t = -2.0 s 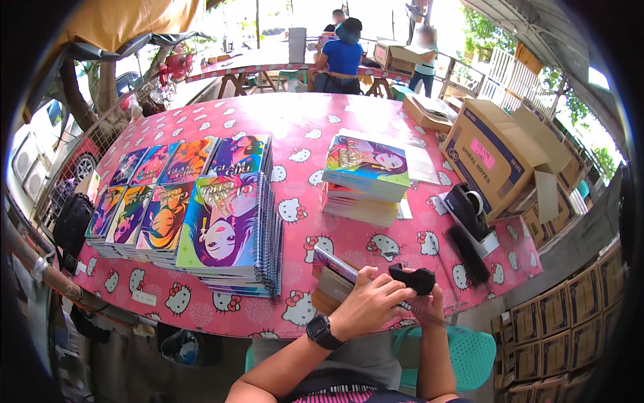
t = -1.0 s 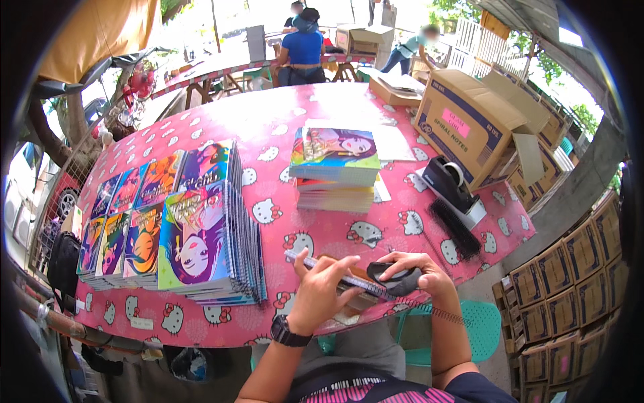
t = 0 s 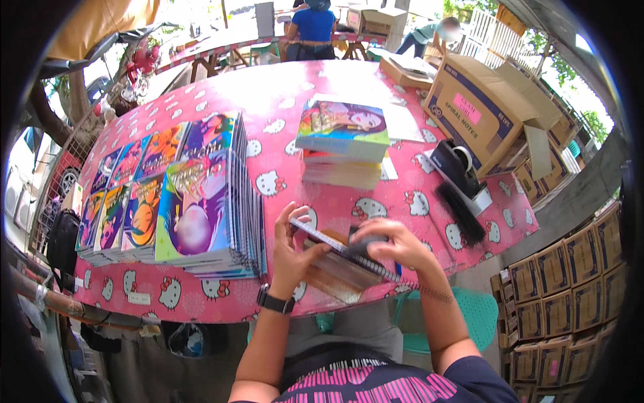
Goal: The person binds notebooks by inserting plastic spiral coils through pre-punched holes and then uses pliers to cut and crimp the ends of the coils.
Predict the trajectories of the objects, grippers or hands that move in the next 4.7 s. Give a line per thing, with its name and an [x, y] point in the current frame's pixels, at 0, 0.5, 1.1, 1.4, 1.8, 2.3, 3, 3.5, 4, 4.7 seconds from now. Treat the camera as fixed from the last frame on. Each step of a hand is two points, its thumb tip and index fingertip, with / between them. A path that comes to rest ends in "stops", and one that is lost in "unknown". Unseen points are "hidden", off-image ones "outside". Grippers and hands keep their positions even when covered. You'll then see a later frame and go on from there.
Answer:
Glam Girl notebook: [344, 252] [345, 252] [356, 253] [354, 252] [369, 257] [364, 268] [338, 214] [190, 205] stops
Glam Girl notebook: [343, 123] [343, 123] [343, 123] [343, 123] [343, 123] [343, 123] [343, 123] [343, 123] [355, 112] [359, 251]
black rubber grip pad: [366, 245] [354, 229] [346, 225] [329, 221] [333, 220] [340, 218] stops
black spiral coil: [392, 277] [374, 263] [354, 256] [355, 251] [372, 256] [356, 240] [325, 207] [224, 197] stops
left hand: [330, 244]/[297, 205] [315, 236]/[296, 211] [305, 230]/[301, 213] [304, 230]/[301, 212] [339, 241]/[339, 223] [361, 262]/[353, 247] [254, 209]/[255, 205] [162, 248]/[160, 243] [224, 262]/[189, 242] [308, 236]/[308, 218]
right hand: [367, 253]/[358, 240] [353, 235]/[352, 228] [368, 227]/[338, 224] [331, 225]/[330, 217] [351, 252]/[348, 221] [357, 268]/[354, 249] [422, 203]/[441, 164] [387, 131]/[393, 135] [393, 135]/[401, 133] [387, 274]/[392, 266]

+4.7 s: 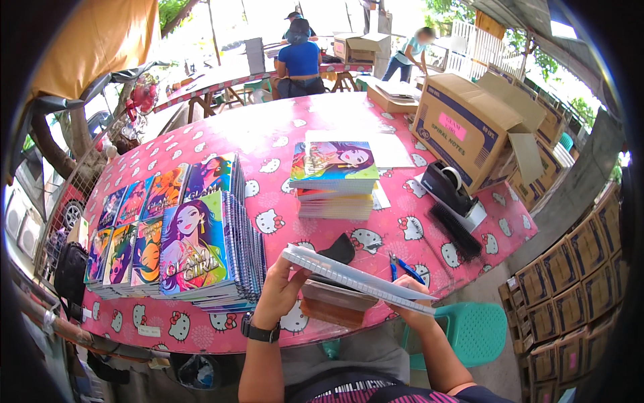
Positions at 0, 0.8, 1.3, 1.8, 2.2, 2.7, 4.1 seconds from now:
Glam Girl notebook: [357, 279] [368, 272] [352, 272] [341, 278] [341, 269] stops
blue-handled pliers: [401, 267] [401, 267] [401, 267] [402, 267] [406, 299] [380, 291] [435, 277]
left hand: [308, 269]/[307, 252] [309, 260]/[310, 251] [323, 284]/[337, 267] [332, 303]/[340, 289] [349, 270]/[349, 263] [350, 266]/[349, 262] [348, 269]/[353, 260]
right hand: [386, 298]/[391, 291] [385, 299]/[386, 286] [382, 282]/[385, 269] [409, 274]/[412, 264] [409, 296]/[405, 289] [370, 296]/[359, 297] [430, 272]/[421, 275]

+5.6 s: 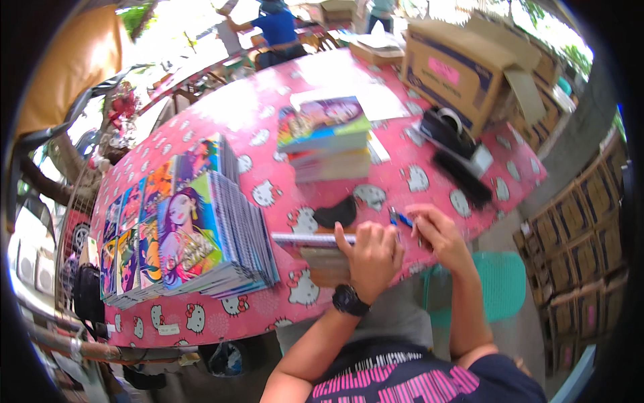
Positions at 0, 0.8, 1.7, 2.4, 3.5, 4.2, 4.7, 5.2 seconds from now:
black rubber grip pad: [336, 213] [336, 213] [336, 213] [338, 220] [416, 226] [382, 234] [378, 234] [364, 238]
black spiral coil: [428, 242] [416, 234] [419, 257] hidden [418, 255] [421, 269] [417, 265] [400, 257]
left hand: [397, 241]/[391, 235] [379, 247]/[383, 245] [387, 251]/[387, 244] [395, 262]/[394, 250] [385, 249]/[382, 244] [363, 259]/[357, 233] [344, 257]/[336, 228] [331, 257]/[322, 230]
right hand: [420, 217]/[409, 207] [398, 243]/[394, 235] [403, 247]/[393, 233] [349, 212]/[351, 198] [442, 223]/[405, 214] [385, 244]/[375, 237] [379, 241]/[366, 237] [371, 245]/[355, 240]

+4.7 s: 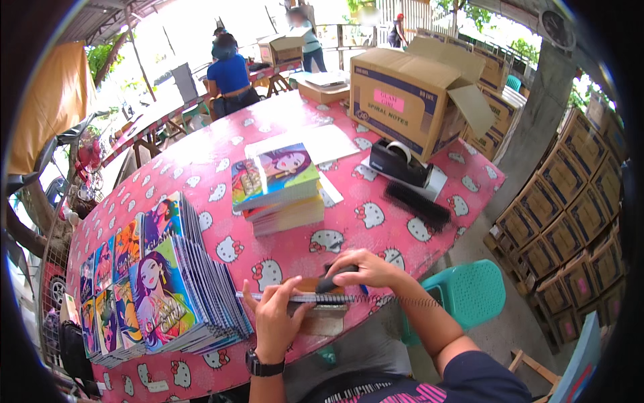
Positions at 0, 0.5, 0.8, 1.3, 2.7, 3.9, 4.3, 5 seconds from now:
Glam Girl notebook: [296, 299] [291, 299] [294, 300] [294, 299] [305, 301] [312, 314] [296, 324] [163, 300]
black rubber grip pad: [336, 278] [323, 285] [309, 295] [299, 283] hidden [270, 285] stops
black spiral coil: [380, 300] [361, 297] [362, 301] [340, 303] [306, 294] [310, 301] [255, 297] [192, 288]
left hand: [308, 303]/[296, 279] [296, 305]/[283, 281] [274, 300]/[229, 278] [254, 294]/[243, 278] [276, 279]/[267, 264] [309, 283]/[292, 281] [290, 286]/[256, 276] [149, 335]/[140, 324]
right hand: [338, 286]/[326, 282] [330, 291]/[315, 287] [312, 293]/[301, 285] [302, 284]/[295, 275] [305, 270]/[296, 249] [309, 285]/[318, 275] [315, 265]/[316, 256] [175, 231]/[177, 233]

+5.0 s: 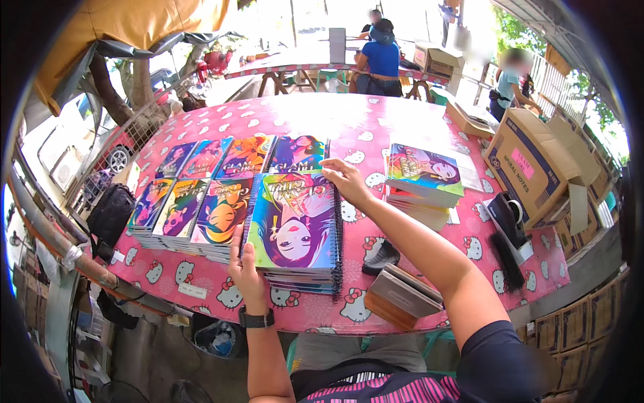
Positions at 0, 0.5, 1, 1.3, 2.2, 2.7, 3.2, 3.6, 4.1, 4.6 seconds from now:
Glam Girl notebook: [294, 222] [299, 220] [297, 219] [309, 215] stops
Glam Girl notebook: [425, 169] [425, 169] [425, 169] [427, 173] [437, 179] [445, 214] [366, 192] [394, 227] [412, 244] [399, 268]
wooden binding stand: [402, 297] [402, 297] [402, 297] [402, 297] [402, 297] [402, 297] [391, 283] [410, 275] [432, 267] [432, 267]
black spiral coil: [338, 227] [341, 228] [338, 225] [348, 218] stops
left hand: [243, 244]/[236, 228] [219, 254]/[239, 231] [226, 254]/[238, 232] [225, 253]/[236, 231] [236, 237]/[209, 220] [423, 205]/[414, 190] [353, 224]/[328, 206] [377, 248]/[364, 232] [391, 264]/[386, 255] [378, 274]/[369, 260]
right hand: [323, 168]/[321, 171] [325, 167]/[320, 174] [341, 189]/[340, 176] [449, 172]/[456, 172] [472, 187]/[474, 181] [487, 239]/[481, 224] [423, 297]/[416, 284] [421, 274]/[415, 253] [448, 249]/[450, 244] [436, 272]/[433, 262]

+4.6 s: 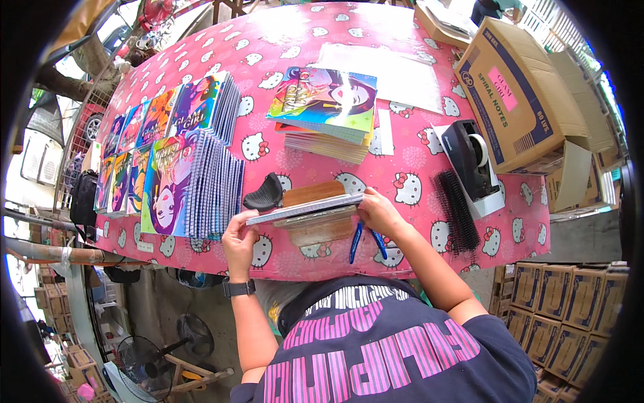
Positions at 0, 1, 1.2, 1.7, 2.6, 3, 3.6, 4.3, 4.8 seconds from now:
blue-handled pliers: [365, 240] [365, 240] [365, 240] [365, 240] [367, 231] [400, 198] [350, 204] [408, 221] [394, 229]
left hand: [259, 226]/[253, 210] [315, 222]/[318, 200] [316, 239]/[321, 217] [317, 232]/[319, 213] [311, 194]/[310, 184] [315, 205]/[315, 192] [321, 198]/[319, 192] [333, 205]/[320, 193] [372, 215]/[365, 205]
right hand: [358, 212]/[353, 200] [353, 191]/[349, 182] [362, 201]/[361, 186] [345, 223]/[341, 204] [377, 222]/[385, 211] [386, 205]/[381, 202] [345, 213]/[351, 209] [395, 225]/[396, 228] [423, 200]/[430, 191]

